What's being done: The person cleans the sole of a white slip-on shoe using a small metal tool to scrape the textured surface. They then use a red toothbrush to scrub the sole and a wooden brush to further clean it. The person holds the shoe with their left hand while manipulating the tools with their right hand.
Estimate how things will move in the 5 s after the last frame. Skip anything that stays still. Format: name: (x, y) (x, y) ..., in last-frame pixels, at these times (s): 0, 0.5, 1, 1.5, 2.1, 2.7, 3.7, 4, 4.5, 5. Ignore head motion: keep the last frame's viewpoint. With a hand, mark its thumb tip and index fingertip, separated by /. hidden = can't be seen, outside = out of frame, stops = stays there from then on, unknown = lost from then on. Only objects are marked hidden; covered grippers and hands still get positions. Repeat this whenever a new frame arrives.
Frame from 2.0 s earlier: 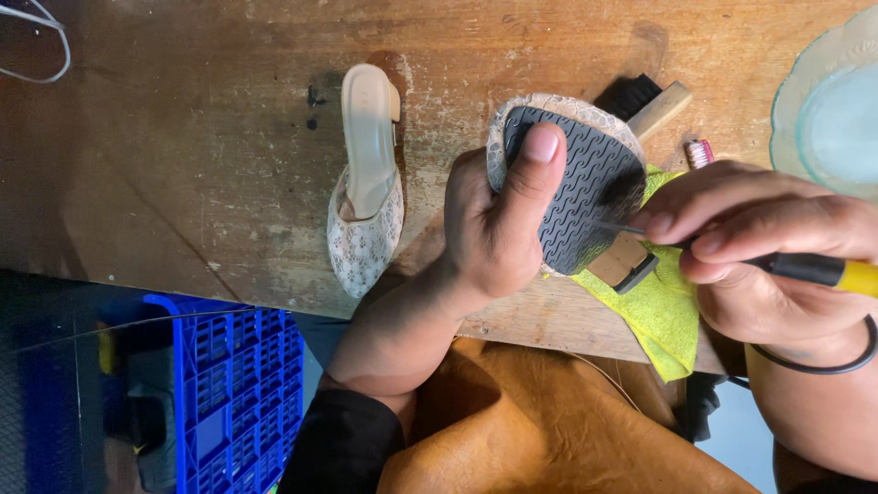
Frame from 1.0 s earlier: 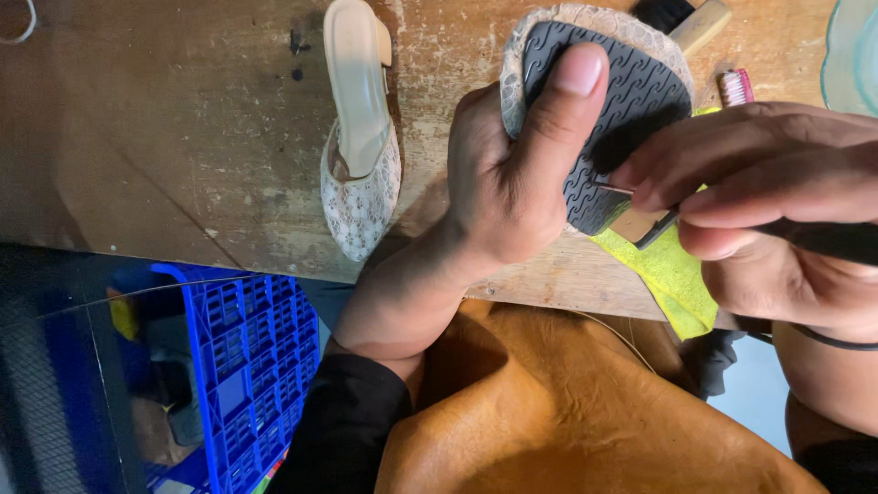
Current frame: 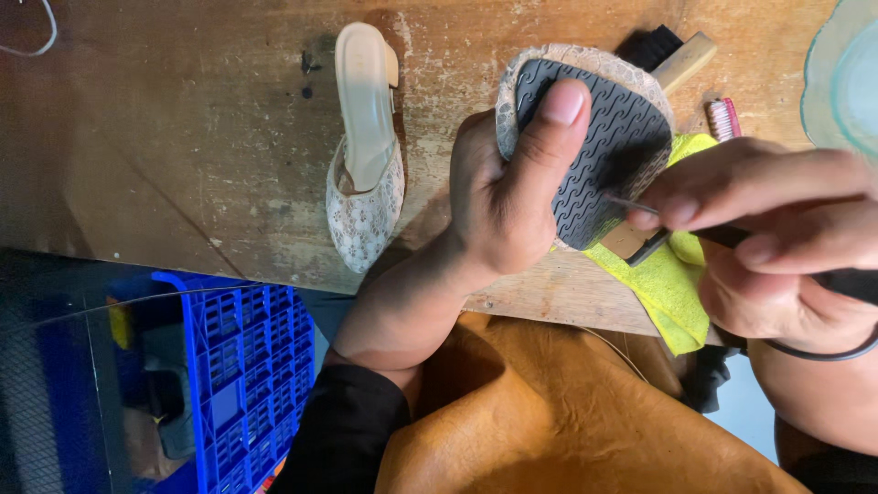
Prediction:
white lace slip-on shoe: (595, 148) (595, 146) (597, 140) (596, 140) (580, 141) (574, 146) (569, 138) (568, 140) (574, 145) (568, 148)
small black and yellow screwdriver: (755, 247) (754, 251) (760, 252) (747, 274) (779, 144) (787, 211) (725, 232) (710, 237) (718, 234) (762, 172)
left hand: (573, 99)/(550, 175) (572, 99)/(546, 179) (572, 99)/(547, 177) (571, 102)/(552, 180) (547, 88)/(539, 172) (544, 91)/(525, 173) (542, 87)/(525, 171) (542, 89)/(525, 168) (544, 103)/(534, 174) (532, 93)/(521, 174)
right hand: (773, 281)/(767, 259) (703, 252)/(725, 252) (756, 271)/(749, 278) (689, 260)/(654, 212) (771, 169)/(776, 138) (769, 232)/(822, 215) (669, 239)/(719, 227) (678, 258)/(681, 245) (685, 245)/(693, 238) (745, 206)/(749, 178)

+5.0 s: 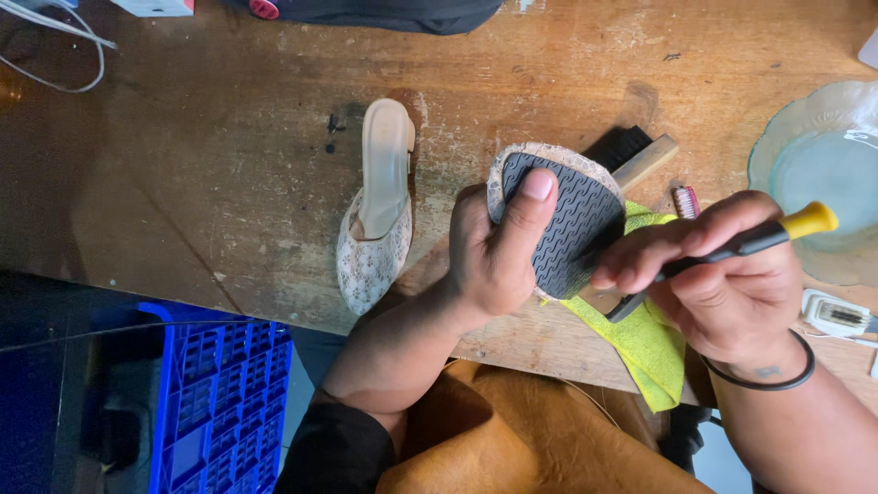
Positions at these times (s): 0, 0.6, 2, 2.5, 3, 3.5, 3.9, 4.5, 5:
small black and yellow screwdriver: (713, 252) (693, 301) (695, 301) (694, 255) (783, 246) (789, 239) (743, 258) (716, 278) (696, 296)
left hand: (542, 180)/(527, 238) (543, 180)/(521, 238) (544, 183)/(533, 238) (543, 186)/(532, 242) (538, 177)/(521, 231) (536, 165)/(530, 214) (538, 167)/(531, 208) (544, 172)/(545, 213) (546, 180)/(534, 226)
right hand: (702, 278)/(704, 256) (658, 308)/(657, 289) (642, 306)/(651, 279) (652, 277)/(647, 259) (819, 275)/(750, 249) (757, 258)/(766, 235) (681, 261)/(718, 249) (654, 276)/(674, 256) (646, 288)/(649, 281)

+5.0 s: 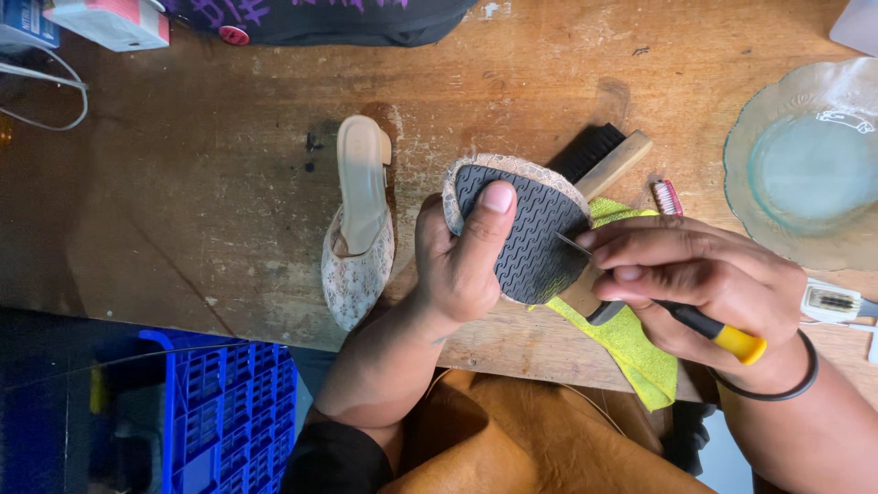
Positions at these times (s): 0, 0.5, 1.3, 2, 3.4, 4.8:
white lace slip-on shoe: (528, 231) (534, 226) (535, 222) (536, 223) (545, 240) (531, 226)
small black and yellow screwdriver: (664, 299) (777, 243) (718, 254) (726, 245) (759, 204) (688, 270)
left hand: (503, 192)/(499, 237) (499, 183)/(515, 208) (530, 194)/(563, 164) (528, 192)/(556, 171) (534, 199)/(561, 207) (523, 186)/(513, 225)
right hand: (615, 293)/(617, 285) (713, 247)/(744, 233) (648, 260)/(663, 240) (655, 244)/(669, 231) (709, 228)/(711, 208) (637, 269)/(623, 272)

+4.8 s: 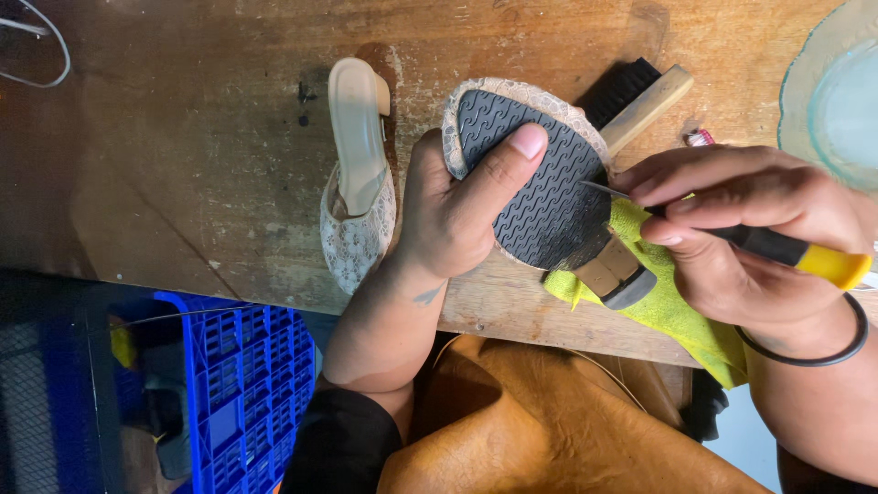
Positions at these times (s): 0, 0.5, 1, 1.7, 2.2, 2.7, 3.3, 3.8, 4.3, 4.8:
white lace slip-on shoe: (540, 182) (539, 180) (541, 180) (543, 186) (548, 183) (564, 164) (530, 197) (459, 203) (539, 145) hidden
small black and yellow screwdriver: (727, 232) (723, 235) (721, 233) (766, 186) (837, 163) (777, 150) (682, 136) (633, 129) outside outside
left hand: (531, 134)/(519, 182) (530, 129)/(518, 176) (534, 132)/(516, 178) (534, 138)/(529, 178) (539, 138)/(521, 182) (548, 169)/(551, 146) (476, 185)/(517, 132) (396, 172)/(447, 208) unknown
right hand: (664, 232)/(648, 235) (670, 237)/(650, 239) (650, 226)/(672, 209) (691, 213)/(686, 213) (831, 195)/(803, 208) (763, 167)/(752, 151) (827, 179)/(771, 182) (618, 155)/(605, 192) (846, 277)/outside (808, 283)/outside

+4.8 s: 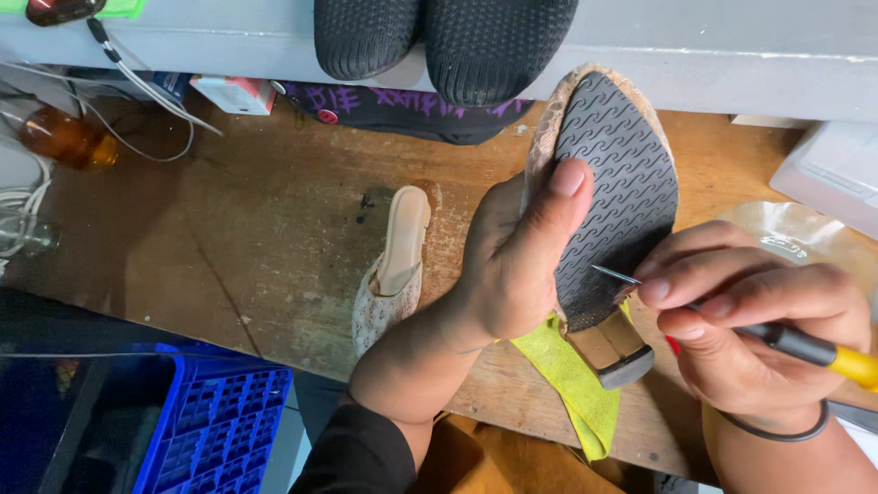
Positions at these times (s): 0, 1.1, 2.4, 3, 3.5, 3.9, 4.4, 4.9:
white lace slip-on shoe: (608, 213) (601, 223) (610, 223) (620, 223) (625, 222) (621, 229) (615, 227) (622, 226)
small black and yellow screwdriver: (741, 325) (710, 365) (719, 364) (730, 331) (740, 335) (770, 281) (748, 331) (755, 331)
left hand: (568, 172)/(549, 234) (567, 193)/(545, 258) (582, 207)/(554, 270) (603, 194)/(575, 249) (599, 187)/(567, 251) (594, 196)/(562, 255) (580, 185)/(559, 248) (593, 192)/(566, 250)
right hand: (684, 325)/(728, 318) (643, 353)/(674, 349) (653, 355)/(664, 347) (679, 319)/(651, 327) (652, 332)/(676, 306) (717, 296)/(727, 277) (684, 315)/(672, 325) (682, 321)/(685, 310)

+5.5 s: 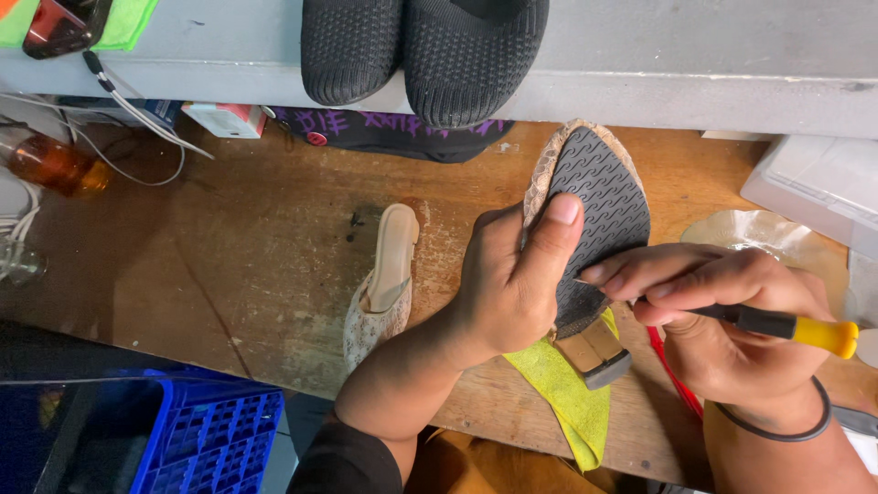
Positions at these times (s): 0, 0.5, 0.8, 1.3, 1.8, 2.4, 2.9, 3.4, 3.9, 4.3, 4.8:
white lace slip-on shoe: (593, 239) (603, 250) (600, 248) (590, 242) (558, 241) (567, 244) (565, 237) (559, 234) (563, 231) (577, 248) (582, 259)
small black and yellow screwdriver: (720, 313) (730, 325) (731, 312) (772, 278) (787, 359) (713, 339) (662, 366) (663, 361) (680, 354) (694, 358) (662, 398)
left hand: (568, 205)/(541, 264) (579, 210)/(547, 269) (570, 203)/(544, 260) (558, 198)/(533, 256) (531, 191)/(509, 252) (536, 200)/(512, 258) (539, 197)/(515, 257) (519, 195)/(510, 259) (535, 208)/(522, 262) (558, 210)/(527, 267) (554, 205)/(517, 261)
right hand: (677, 312)/(651, 314) (682, 318)/(671, 324) (675, 310)/(679, 310) (717, 298)/(726, 273) (707, 361)/(710, 338) (651, 334)/(666, 314) (596, 342)/(620, 323) (607, 345)/(630, 326) (623, 341)/(632, 321) (648, 338)/(639, 347) (620, 371)/(618, 362)

